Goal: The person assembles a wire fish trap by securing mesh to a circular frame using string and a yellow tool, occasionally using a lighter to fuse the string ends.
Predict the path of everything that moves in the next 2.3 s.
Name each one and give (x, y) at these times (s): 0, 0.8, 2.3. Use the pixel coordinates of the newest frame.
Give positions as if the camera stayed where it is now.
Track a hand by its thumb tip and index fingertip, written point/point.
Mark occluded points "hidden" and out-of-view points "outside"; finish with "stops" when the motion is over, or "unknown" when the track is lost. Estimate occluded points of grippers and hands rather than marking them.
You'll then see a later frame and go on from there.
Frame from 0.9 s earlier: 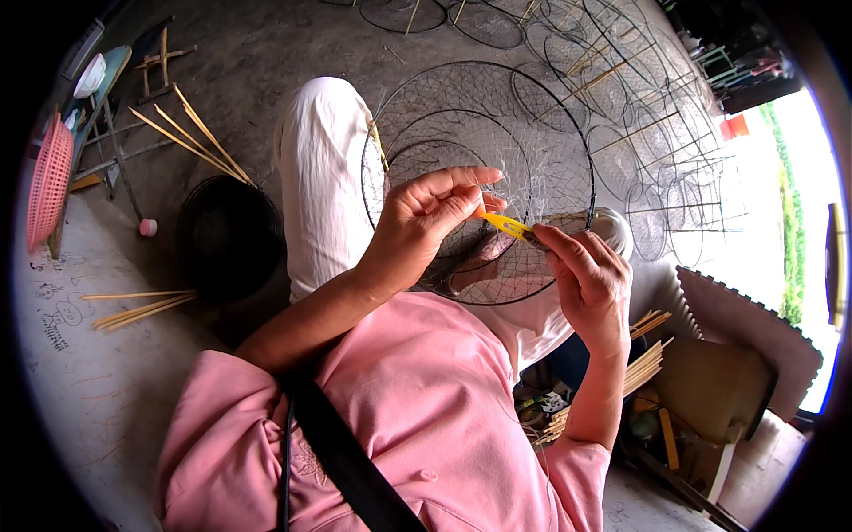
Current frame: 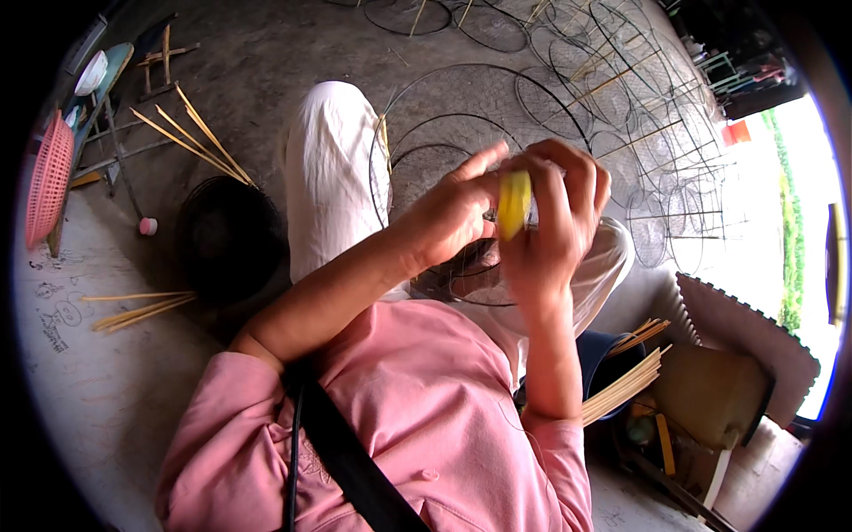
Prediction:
yellow netting needle tool: (514, 203) (422, 176) (371, 78)
round wire mesh fish trap: (479, 180) (454, 149) (472, 140)
left hand: (489, 159)/(497, 152) (421, 143)/(402, 140) (345, 69)/(346, 72)
right hand: (471, 191)/(494, 162) (430, 154)/(434, 153) (451, 104)/(435, 103)

